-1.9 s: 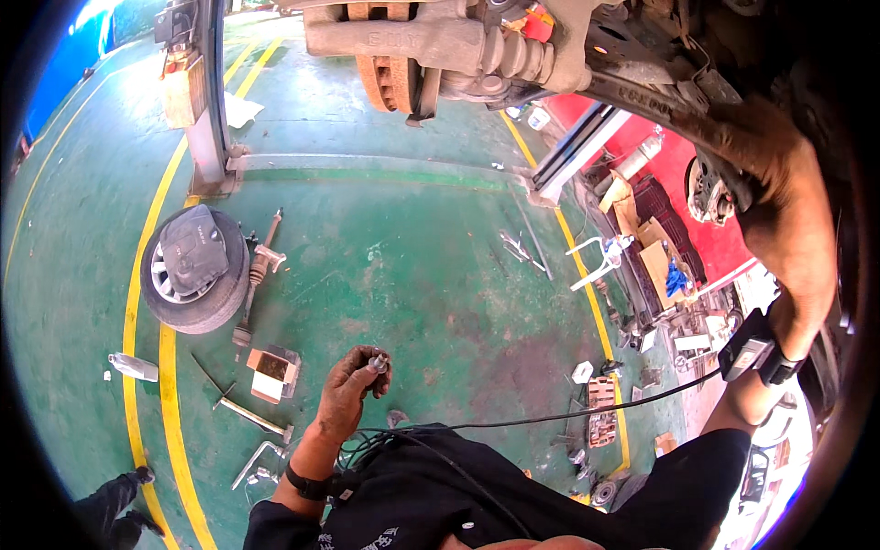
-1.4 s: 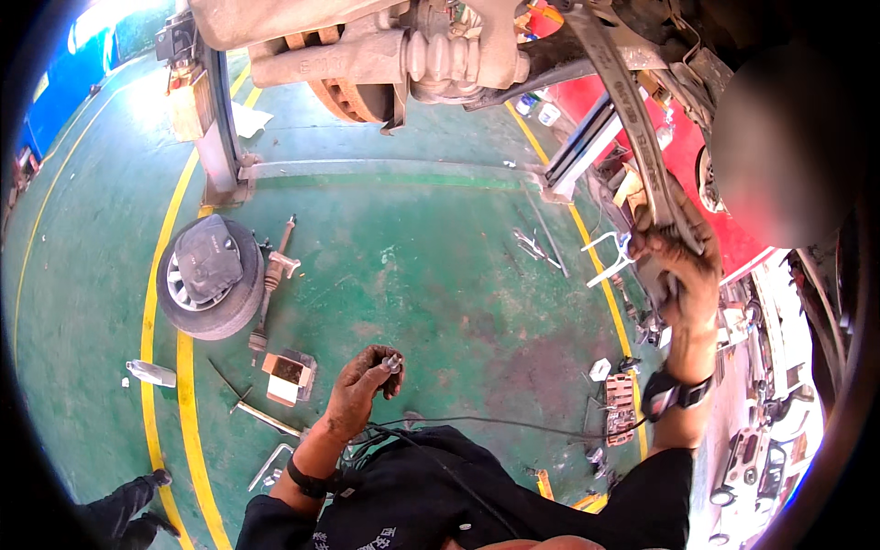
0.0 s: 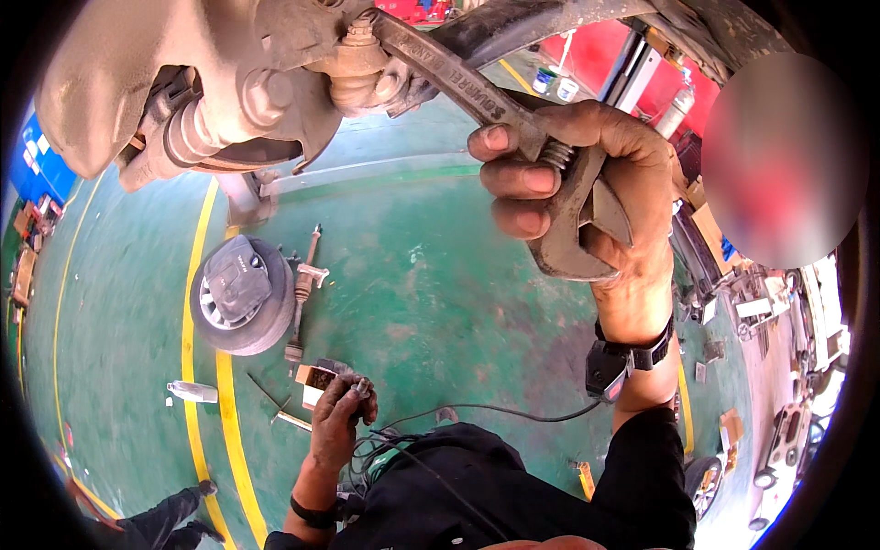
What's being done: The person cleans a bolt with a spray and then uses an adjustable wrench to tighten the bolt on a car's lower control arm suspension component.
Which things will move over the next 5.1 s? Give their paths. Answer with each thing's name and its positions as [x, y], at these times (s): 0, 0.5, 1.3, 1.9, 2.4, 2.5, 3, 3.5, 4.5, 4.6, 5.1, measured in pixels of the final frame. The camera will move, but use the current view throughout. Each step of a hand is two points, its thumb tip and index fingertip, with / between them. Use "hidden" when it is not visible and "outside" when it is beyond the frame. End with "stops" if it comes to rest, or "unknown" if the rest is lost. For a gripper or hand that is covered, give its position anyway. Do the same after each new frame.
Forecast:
large adjustable wrench: [506, 121] [504, 106] [585, 200] [430, 303] [358, 326] [349, 323] [331, 291] [302, 312] [295, 374] [268, 361] [263, 360]
short steel bolt: [362, 388] [376, 373] [395, 264] [474, 324] [403, 334] [397, 335] [363, 313] hidden hidden hidden hidden
left hand: [353, 391]/[365, 385] [372, 372]/[384, 372] [395, 274]/[400, 261] [467, 325]/[474, 317] [399, 338]/[403, 327] [392, 338]/[395, 328] [363, 322]/[361, 306] [318, 323]/[321, 308] [268, 362]/[277, 344] stops
right hand: [561, 115]/[489, 128] [580, 127]/[490, 97] [641, 312]/[601, 225] [465, 345]/[470, 325] [427, 337]/[432, 316] [415, 333]/[416, 319] [380, 316]/[375, 307] [435, 103]/[434, 77] [447, 95]/[441, 79] [448, 94]/[441, 81] [458, 71]/[431, 90]

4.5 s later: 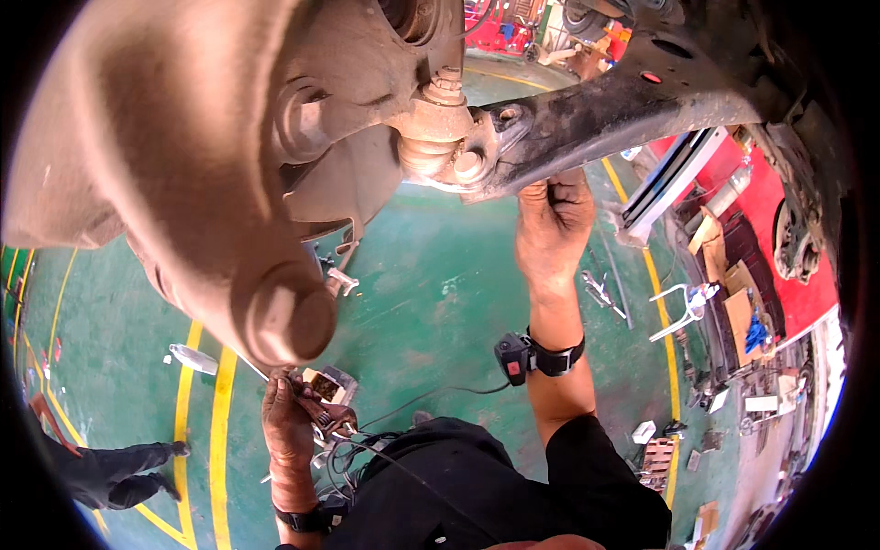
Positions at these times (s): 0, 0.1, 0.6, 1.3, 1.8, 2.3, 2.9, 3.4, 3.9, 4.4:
large adjustable wrench: [303, 396] [278, 377] [273, 376] [263, 384] [262, 394] [257, 408] [253, 413] [246, 410] [241, 416] [239, 421]
left hand: [278, 380]/[291, 361] [279, 379]/[291, 362] [277, 380]/[294, 362] [264, 386]/[281, 370] [261, 395]/[280, 380] [258, 408]/[275, 395] [253, 411]/[271, 398] [255, 412]/[274, 400] [251, 415]/[268, 401] [249, 419]/[265, 406]
right hand: [531, 172]/[528, 148] [533, 171]/[527, 150] [548, 142]/[514, 156] [561, 145]/[530, 148] [555, 154]/[526, 158] [553, 139]/[535, 149] [555, 131]/[535, 150] [554, 126]/[548, 160] [563, 129]/[555, 150] [560, 130]/[555, 159]

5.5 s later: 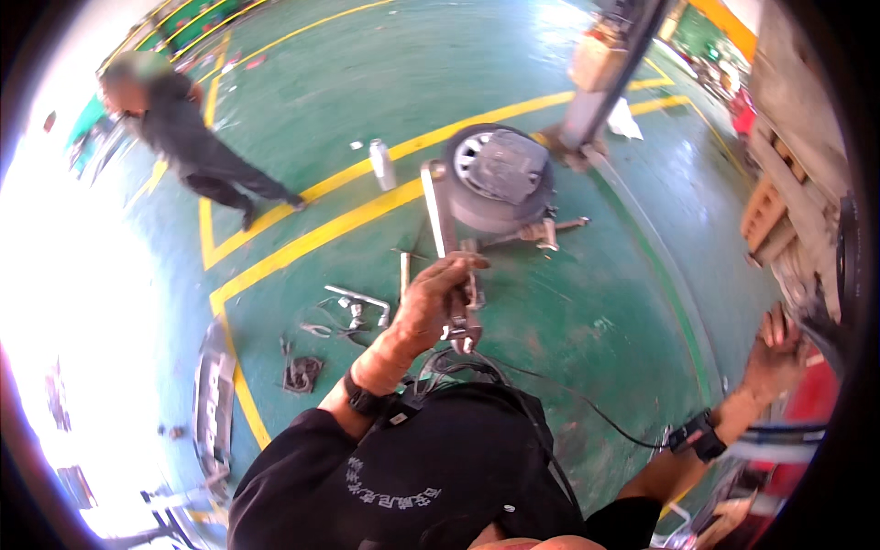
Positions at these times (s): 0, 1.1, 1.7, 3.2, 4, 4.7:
left hand: [457, 260]/[478, 265] [441, 254]/[461, 260] stops
right hand: [805, 332]/[797, 317] [803, 315]/[803, 284] [805, 312]/[799, 306] [809, 309]/[799, 286] [804, 314]/[798, 278] [796, 315]/[801, 278]

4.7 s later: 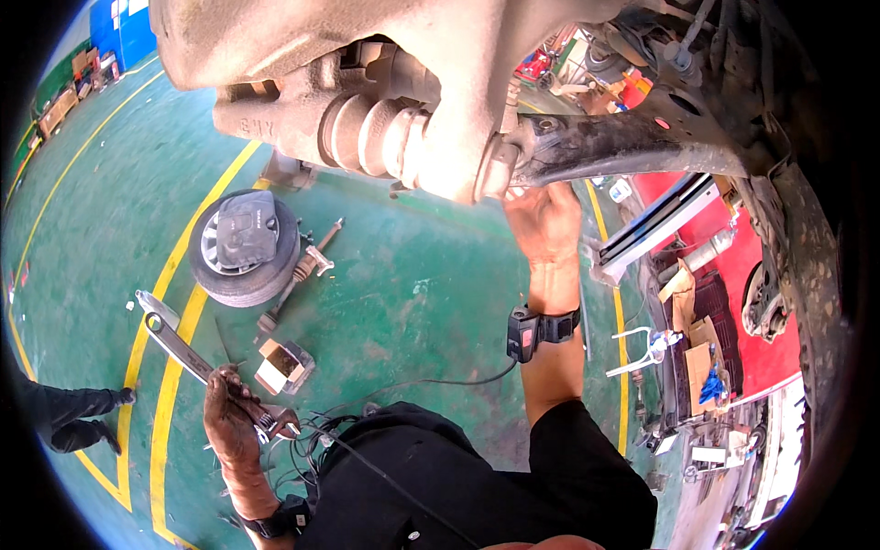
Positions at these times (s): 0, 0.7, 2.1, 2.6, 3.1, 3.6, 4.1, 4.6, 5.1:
large adjustable wrench: [214, 379] [218, 382] [226, 369] [252, 344] [290, 329] [389, 265] [488, 257] [509, 223] [509, 247]
left hand: [213, 378]/[230, 368] [214, 380]/[232, 371] [220, 367]/[238, 360] [225, 325]/[248, 313] [253, 297]/[268, 288] [349, 252]/[353, 238] [400, 288]/[423, 285] [305, 307]/[322, 302] [312, 306]/[327, 302]
right hand: [556, 166]/[537, 131] [568, 162]/[539, 133] [562, 158]/[532, 145] [566, 147]/[536, 136] [559, 135]/[538, 142] [434, 278]/[436, 220] [531, 244]/[494, 210] [497, 223]/[512, 177] [518, 215]/[491, 206]

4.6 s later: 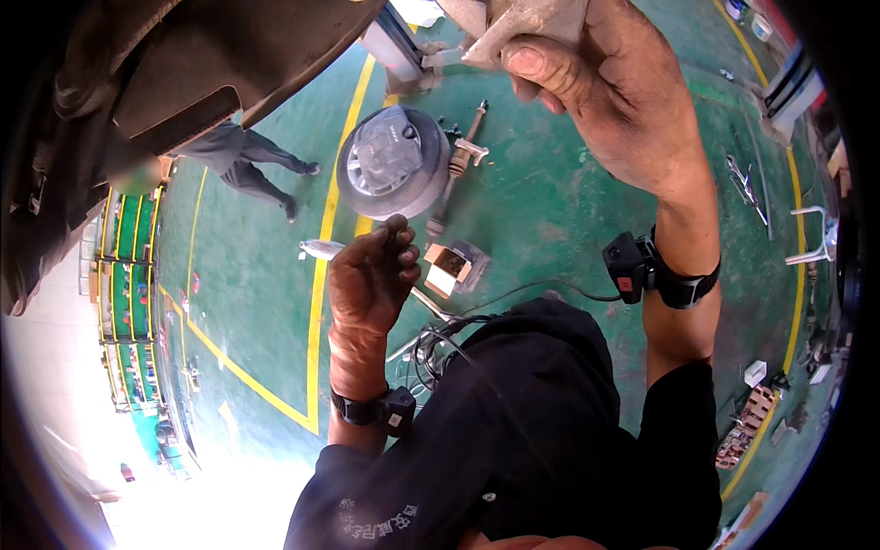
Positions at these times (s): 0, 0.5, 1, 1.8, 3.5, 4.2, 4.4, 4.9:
large adjustable wrench: [539, 48] [551, 91] [559, 111] [594, 129] [509, 37] [397, 185] [433, 229] [510, 41]
left hand: [376, 232]/[401, 220] [384, 229]/[406, 218] [389, 231]/[411, 219] [404, 222]/[426, 212] [401, 242]/[412, 207] [362, 301]/[382, 263] [343, 398]/[408, 309] [317, 315]/[358, 298]
right hand: [507, 55]/outside [519, 27]/[493, 33] [553, 45]/[511, 46] [583, 14]/[523, 86] [512, 10]/[469, 4] [477, 39]/[390, 62] [507, 55]/[427, 63] [510, 55]/[495, 29]

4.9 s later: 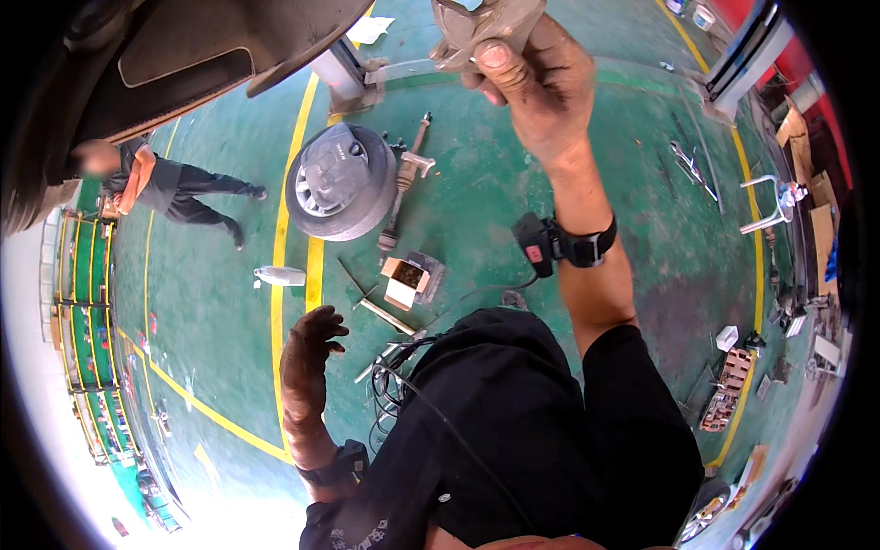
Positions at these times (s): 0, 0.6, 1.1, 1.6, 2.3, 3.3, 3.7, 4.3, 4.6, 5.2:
large adjustable wrench: [488, 34] outside [404, 183] [483, 48] [467, 45] [499, 20] [478, 5] [476, 117] [442, 126] [405, 154]
left hand: [292, 329]/[331, 310] [293, 329]/[331, 311] [285, 340]/[328, 317] [282, 347]/[323, 326] [296, 337]/[339, 316] [296, 353]/[337, 331] [305, 346]/[346, 324] [323, 321]/[366, 300] [412, 276]/[390, 231] [420, 266]/[410, 273]
right hand: [491, 44]/[471, 24] [480, 2]/outside [462, 46]/[412, 26] [501, 38]/[465, 33] [487, 21]/[444, 18] [504, 27]/[471, 13] [489, 3]/outside [498, 27]/[431, 76] [483, 28]/[409, 69] [472, 37]/[395, 78]

